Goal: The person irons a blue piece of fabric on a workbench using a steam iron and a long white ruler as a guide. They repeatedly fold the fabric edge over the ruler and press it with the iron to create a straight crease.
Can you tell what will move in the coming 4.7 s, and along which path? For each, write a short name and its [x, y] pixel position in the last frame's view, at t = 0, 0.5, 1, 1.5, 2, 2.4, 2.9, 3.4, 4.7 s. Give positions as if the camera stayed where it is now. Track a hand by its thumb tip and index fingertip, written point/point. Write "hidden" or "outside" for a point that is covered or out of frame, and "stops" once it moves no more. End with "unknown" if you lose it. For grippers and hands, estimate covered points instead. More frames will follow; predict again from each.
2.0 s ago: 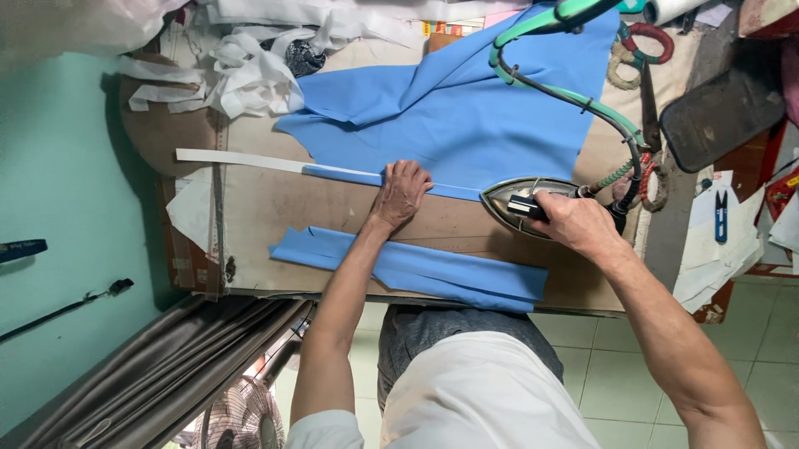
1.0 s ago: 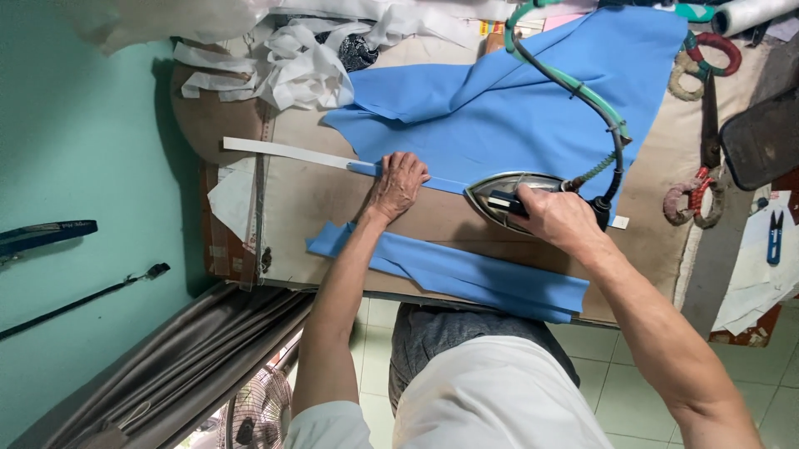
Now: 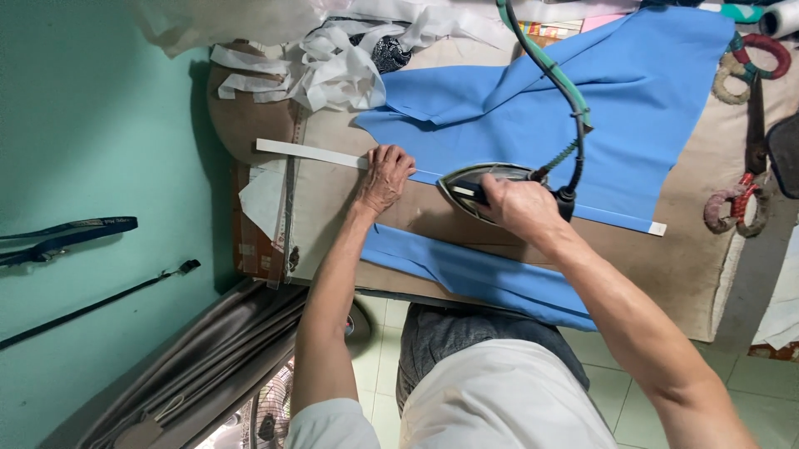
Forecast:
steam iron: [497, 193] [466, 186] [467, 187] [453, 184] [437, 179] [418, 172] [418, 174] [423, 178] [680, 270]
short clear ruler: hidden hidden hidden hidden hidden hidden hidden [477, 297] [554, 206]
left hand: [416, 168]/[407, 170] [380, 169]/[386, 161] [412, 209]/[405, 174] [405, 200]/[389, 163] [400, 190]/[379, 160] [455, 242]/[453, 224] [524, 266]/[527, 263] [472, 295]/[476, 292] [552, 208]/[581, 212]
right hand: [479, 208]/[494, 193] [446, 200]/[459, 185] [447, 199]/[458, 183] [433, 194]/[444, 179] [410, 189]/[426, 174] [391, 176]/[407, 168] [388, 183]/[403, 165] [397, 182]/[408, 168] [659, 255]/[681, 255]

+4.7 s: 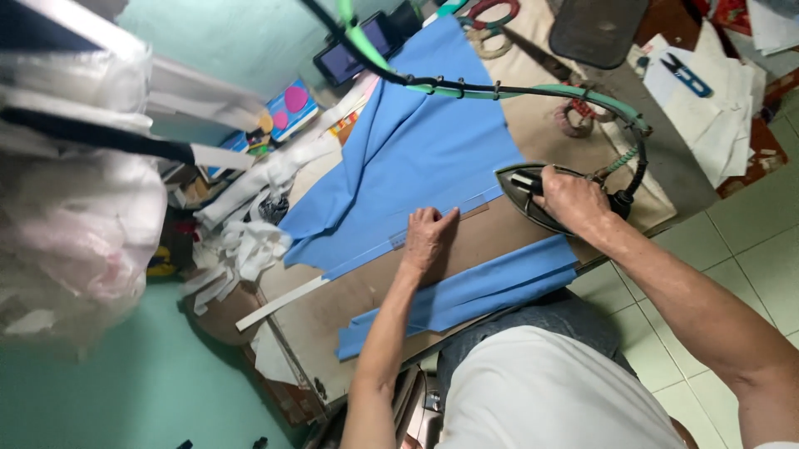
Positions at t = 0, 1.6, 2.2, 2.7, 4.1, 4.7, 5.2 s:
steam iron: [556, 200] [584, 19] [589, 34] stops
long white ruler strip: [387, 247] [387, 247] [397, 237] [401, 236] [397, 286] [411, 282] [705, 378]
blue fabric panel: [406, 168] [406, 168] [406, 168] [406, 168] [406, 168] [406, 168] [465, 173]
short clear ruler: [439, 222] [458, 245] [301, 347] hidden [299, 350] stops
left hand: [440, 223]/[460, 212] [446, 245]/[447, 221] [303, 333]/[292, 328] [307, 286]/[302, 284] [311, 334]/[315, 332] [387, 297]/[381, 290] [388, 239]/[393, 232]
right hand: [537, 199]/[552, 186] [584, 49]/[580, 50] [548, 165]/[543, 155] [537, 167]/[533, 157] [552, 199]/[549, 200] [508, 245]/[507, 242] [542, 210]/[537, 216]

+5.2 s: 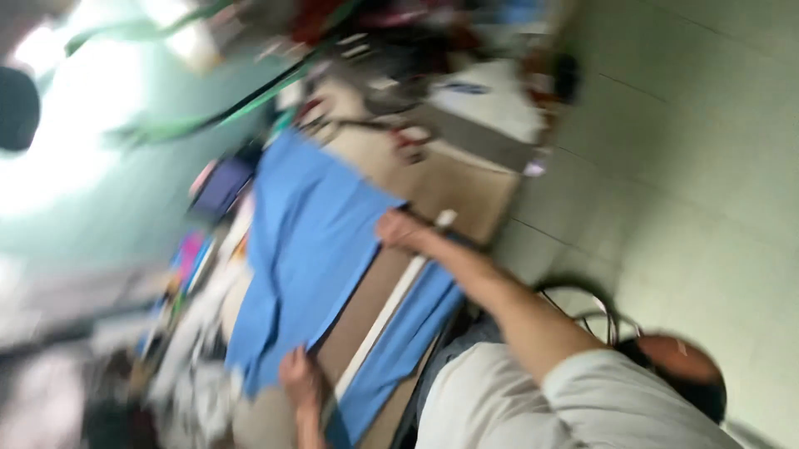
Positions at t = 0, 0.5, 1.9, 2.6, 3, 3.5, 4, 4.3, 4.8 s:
long white ruler strip: [388, 312] [388, 312] [388, 312] [388, 312] [388, 312] [388, 312] [388, 312] [388, 312] [380, 361]
blue fabric panel: [306, 256] [517, 238] [682, 318] [761, 289] [761, 289] [761, 289] [761, 289] [761, 289] hidden
blue fabric panel with white interfacing strip: [399, 343] [399, 343] [399, 343] [399, 343] [399, 343] [399, 343] [398, 286] [402, 273] [374, 182]
round stool with curved backrest: [668, 374] [668, 374] [668, 374] [644, 273] [727, 286] [753, 317] [753, 317] hidden hidden
left hand: [306, 347]/[305, 338] [411, 234]/[428, 228] [583, 251]/[604, 246] [494, 259]/[494, 255] [529, 259]/[530, 248] [386, 327]/[387, 323] [372, 349]/[368, 347] [347, 333]/[343, 333] [392, 327]/[380, 332]
right hand: [381, 226]/[383, 232] [580, 276]/[581, 269] [580, 379]/[598, 386] [657, 289]/[642, 296] [745, 303]/[714, 295] [536, 222]/[539, 218] [371, 310]/[386, 320] [379, 249]/[386, 246] [363, 262]/[348, 266]

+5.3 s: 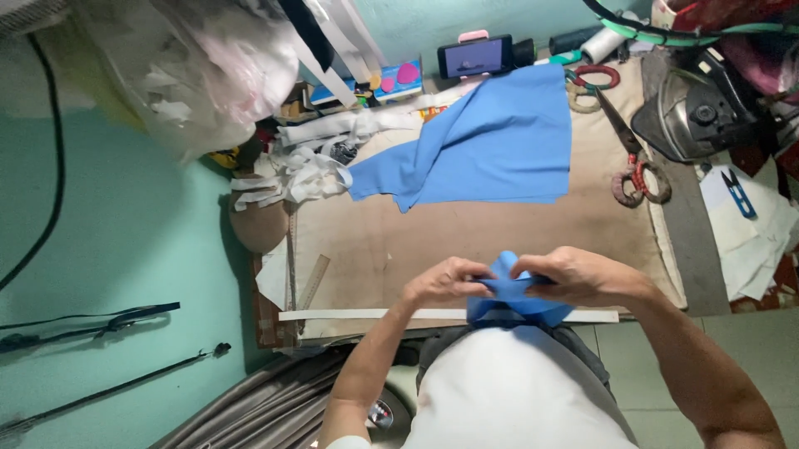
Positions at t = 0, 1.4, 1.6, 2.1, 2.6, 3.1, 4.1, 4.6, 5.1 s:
steam iron: [699, 112] [699, 112] [699, 112] [699, 112] [699, 112] [699, 112] [699, 112] [699, 127] [698, 141]
blue fabric panel with white interfacing strip: [512, 294] [527, 281] [521, 278] [474, 199] [464, 186] [467, 208] [470, 206] [460, 211] [460, 211]
left hand: [491, 295]/[496, 290] [499, 280]/[496, 279] [455, 262]/[452, 263] [355, 200]/[353, 198] [360, 251]/[366, 252] [360, 266]/[365, 268] [373, 249]/[368, 245] [355, 269]/[350, 259] [357, 282]/[343, 276]
right hand: [530, 294]/[519, 281] [546, 292]/[533, 269] [574, 283]/[567, 276] [597, 160]/[605, 160] [568, 220]/[567, 222] [566, 249]/[560, 249] [568, 243]/[575, 236] [609, 216]/[615, 232] [718, 130]/[722, 137]

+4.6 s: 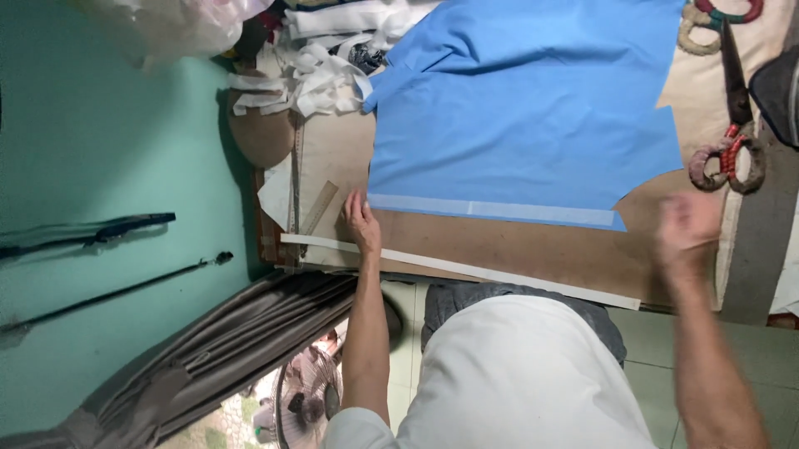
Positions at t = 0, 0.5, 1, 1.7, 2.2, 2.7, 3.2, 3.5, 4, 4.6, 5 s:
steam iron: outside outside [683, 214] [500, 224] [597, 238] [552, 234] [561, 239] [459, 230] [365, 223] [339, 220] [366, 226]
left hand: [363, 201]/[360, 189] [364, 214]/[350, 204] [420, 219]/[421, 208] [397, 217]/[390, 207] [393, 214]/[388, 206] [392, 214]/[388, 207] [391, 214]/[386, 207] [386, 215]/[383, 207] [346, 225]/[340, 211] [323, 243]/[319, 230] [325, 240]/[322, 229]
right hand: [677, 197]/[675, 217] outside [683, 207]/[693, 179] [493, 242]/[502, 225] [599, 254]/[608, 238] [549, 246]/[560, 232] [561, 249]/[573, 232] [459, 238]/[470, 224] [377, 230]/[384, 215] [349, 218]/[356, 212] [379, 225]/[381, 214]

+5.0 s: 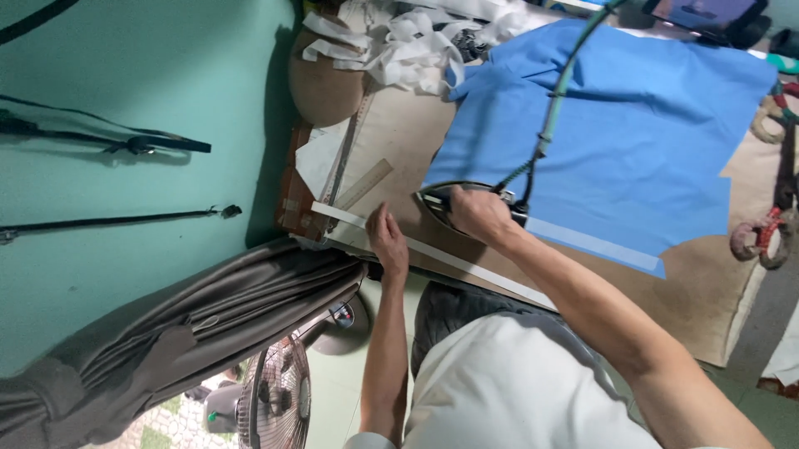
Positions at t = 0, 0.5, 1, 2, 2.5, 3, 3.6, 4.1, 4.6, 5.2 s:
steam iron: [468, 208] [450, 196] [607, 245] [750, 292] outside outside stops
long white ruler strip: [474, 268] [474, 268] [474, 268] [474, 268] [474, 268] [474, 268] [483, 277] [495, 275] [491, 216] [474, 214]
short clear ruler: [362, 186] [362, 186] [362, 186] [367, 186] [369, 186] [351, 180] [389, 207] stops
left hand: [388, 214]/[386, 202] [400, 237]/[401, 226] [450, 206]/[453, 196] [404, 190]/[406, 179] [397, 192]/[377, 174] [374, 172]/[358, 162] [410, 205]/[419, 204] [472, 265]/[469, 252] [451, 183]/[446, 182] [439, 184]/[435, 181]
right hand: [455, 212]/[460, 201] [434, 201]/[440, 194] [574, 257]/[583, 241] [732, 271]/[725, 258] unknown

